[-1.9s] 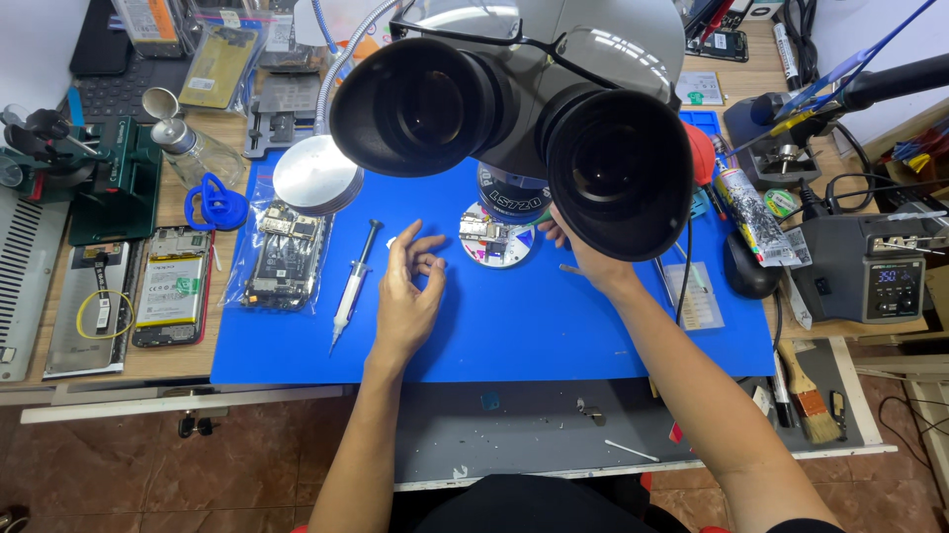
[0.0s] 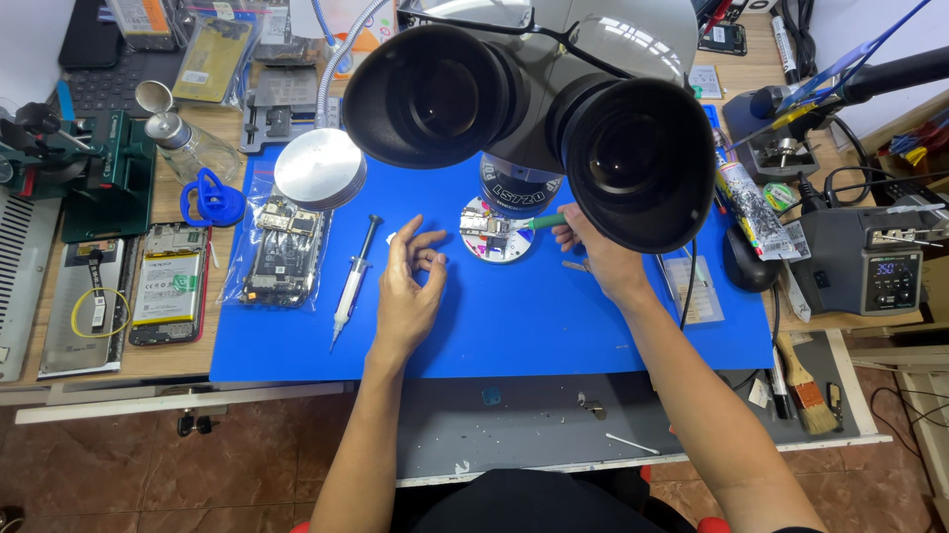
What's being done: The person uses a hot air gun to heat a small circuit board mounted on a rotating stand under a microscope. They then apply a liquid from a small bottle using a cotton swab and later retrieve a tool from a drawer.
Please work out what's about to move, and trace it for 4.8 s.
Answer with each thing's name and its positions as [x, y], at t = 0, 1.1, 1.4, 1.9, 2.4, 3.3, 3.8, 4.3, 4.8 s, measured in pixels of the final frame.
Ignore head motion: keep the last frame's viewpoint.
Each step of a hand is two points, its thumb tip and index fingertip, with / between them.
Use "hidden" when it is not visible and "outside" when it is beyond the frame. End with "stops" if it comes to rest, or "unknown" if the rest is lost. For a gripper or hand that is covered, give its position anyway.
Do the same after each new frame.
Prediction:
green-handled soldering iron: [552, 221] [553, 220] [553, 220] [552, 220] [552, 221] [550, 221] [550, 221] [585, 200] [674, 239]
left hand: [441, 257]/[420, 216] [441, 257]/[420, 216] [441, 258]/[420, 216] [440, 257]/[420, 216] [441, 258]/[420, 216] [440, 257]/[419, 216] [442, 259]/[421, 217] [529, 276]/[437, 195] [524, 264]/[443, 182]
right hand: [568, 205]/[555, 212] [567, 206]/[556, 209] [567, 205]/[555, 209] [567, 206]/[554, 211] [567, 206]/[553, 212] [565, 206]/[552, 212] [565, 206]/[551, 214] [600, 200]/[593, 198] [645, 208]/[639, 210]

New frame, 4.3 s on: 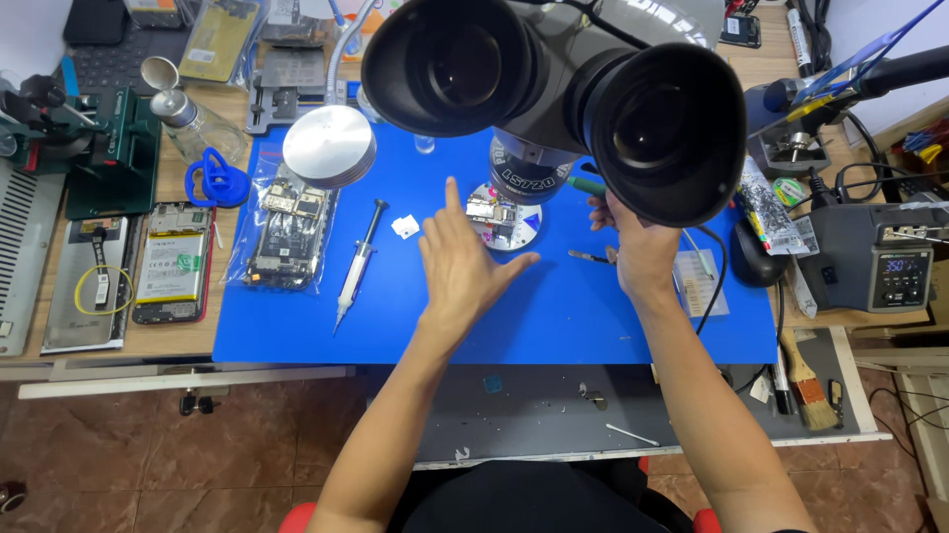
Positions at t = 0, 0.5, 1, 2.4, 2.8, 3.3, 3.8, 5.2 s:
green-handled soldering iron: [593, 188] [682, 229] [592, 242] [573, 248] [570, 249] stops
left hand: [534, 263]/[444, 179] [529, 252]/[450, 166] [530, 254]/[456, 162] [469, 254]/[456, 185] [420, 236]/[436, 201] [419, 234]/[433, 199] stops
right hand: [608, 188]/[601, 186] [653, 197]/[647, 199] [584, 240]/[587, 228] [557, 239]/[558, 230] [552, 240]/[554, 231] stops

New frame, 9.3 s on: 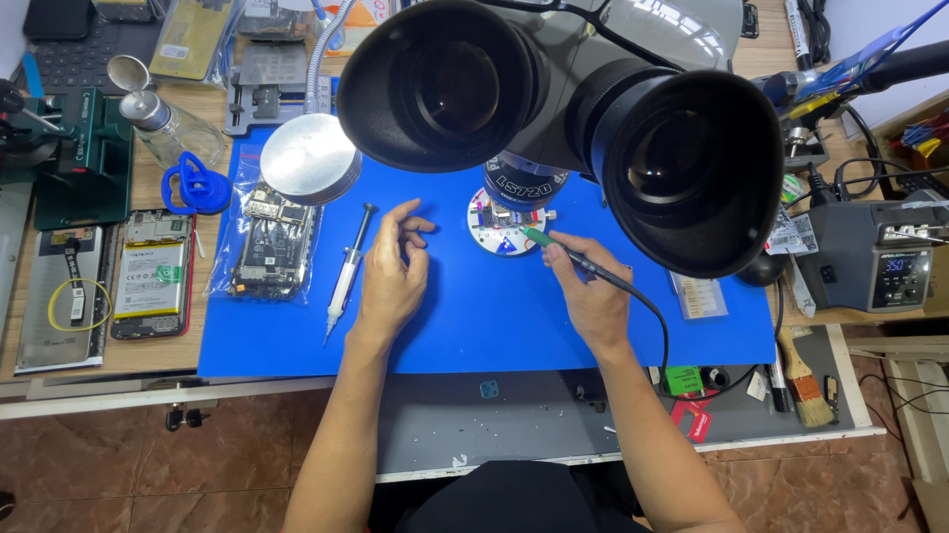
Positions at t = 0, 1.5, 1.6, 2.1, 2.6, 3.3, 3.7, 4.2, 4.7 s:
green-handled soldering iron: [565, 252] [564, 253] [562, 254] [566, 254] [566, 254] [562, 255] [562, 253] [639, 298] outside
right hand: [549, 243]/[548, 233] [547, 246]/[546, 236] [546, 246]/[546, 236] [551, 246]/[551, 236] [549, 247]/[549, 236] [545, 248]/[545, 236] [545, 245]/[545, 233] [604, 266]/[598, 259] outside

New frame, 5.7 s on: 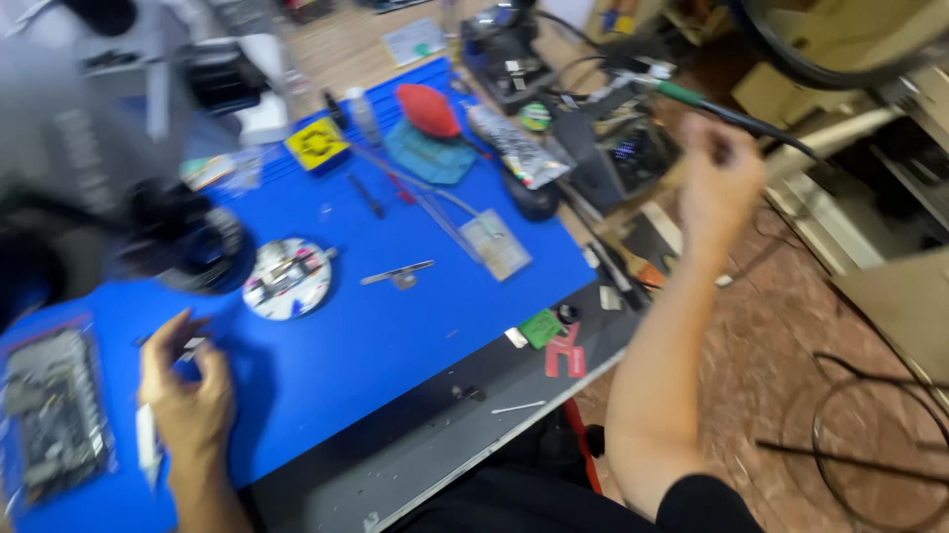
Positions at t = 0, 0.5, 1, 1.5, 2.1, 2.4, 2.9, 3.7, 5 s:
round white holder with circuit board: [288, 278] [288, 278] [307, 300] [296, 350] [306, 349] stops
white cotton swab: [519, 407] [519, 407] [519, 407] [519, 407] [519, 407] [519, 407] [519, 407] [344, 345] [332, 327]
small metal shield plate: [403, 280] [403, 280] hidden hidden [376, 245] [385, 224] stops
left hand: [200, 344]/[186, 311] [265, 280]/[256, 256] [216, 358]/[189, 328] [283, 402]/[206, 334] [335, 388]/[220, 338] [241, 381]/[178, 349] [206, 374]/[198, 366] [265, 363]/[243, 352] [263, 383]/[266, 360]
right hand: [705, 121]/[708, 131] [398, 284]/[388, 252] [314, 350]/[300, 252] [391, 292]/[384, 257] [365, 256]/[368, 240] [397, 247]/[396, 239] [515, 395]/[517, 403] [353, 370]/[339, 360] [331, 329]/[323, 328]

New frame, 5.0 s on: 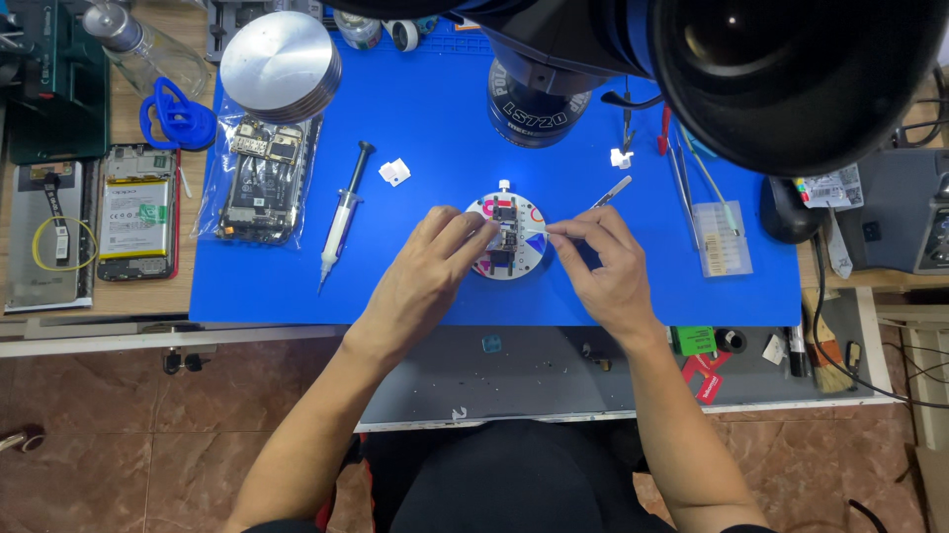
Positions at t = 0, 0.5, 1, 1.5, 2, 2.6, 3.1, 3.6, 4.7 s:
white cotton swab: [540, 230] [524, 237] [524, 236] [526, 231] [526, 235] [521, 234] [516, 234] [516, 241] hidden
small clear dropper bottle: hidden [484, 234] [472, 237] [477, 243] [487, 236] [470, 235] [430, 218] [418, 212] [422, 220]
left hand: [472, 247]/[494, 228] [468, 244]/[491, 223] [461, 252]/[466, 218] [477, 254]/[488, 229] [480, 252]/[495, 233] [467, 248]/[469, 215] [433, 224]/[434, 198] [410, 215]/[421, 197] [432, 233]/[426, 201]
right hand: [554, 232]/[548, 227] [537, 237]/[535, 233] [534, 239]/[530, 236] [538, 234]/[534, 230] [538, 237]/[537, 232] [531, 237]/[529, 235] [530, 240]/[528, 238] [530, 240]/[529, 237] outside

